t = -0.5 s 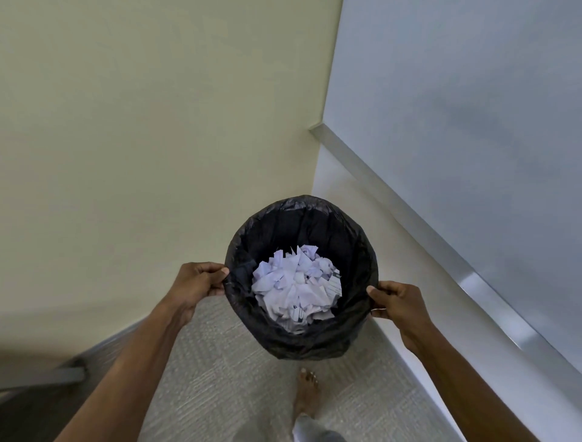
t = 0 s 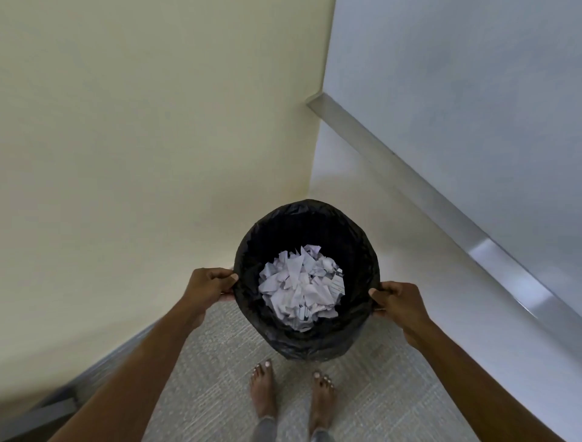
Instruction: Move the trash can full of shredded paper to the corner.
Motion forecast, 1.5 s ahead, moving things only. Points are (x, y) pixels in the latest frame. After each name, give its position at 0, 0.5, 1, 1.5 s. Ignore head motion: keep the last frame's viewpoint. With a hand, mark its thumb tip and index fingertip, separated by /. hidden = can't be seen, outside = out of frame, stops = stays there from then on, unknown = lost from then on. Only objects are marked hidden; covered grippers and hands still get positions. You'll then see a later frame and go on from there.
black-lined trash can with shredded paper: (306, 280) (300, 270) (299, 275) (296, 275)
left hand: (237, 277)/(241, 280) (255, 275)/(256, 276) (258, 282)/(259, 283) (257, 279)/(254, 279)
right hand: (370, 294)/(369, 296) (341, 282)/(343, 284) (336, 287)/(336, 288) (331, 282)/(336, 289)

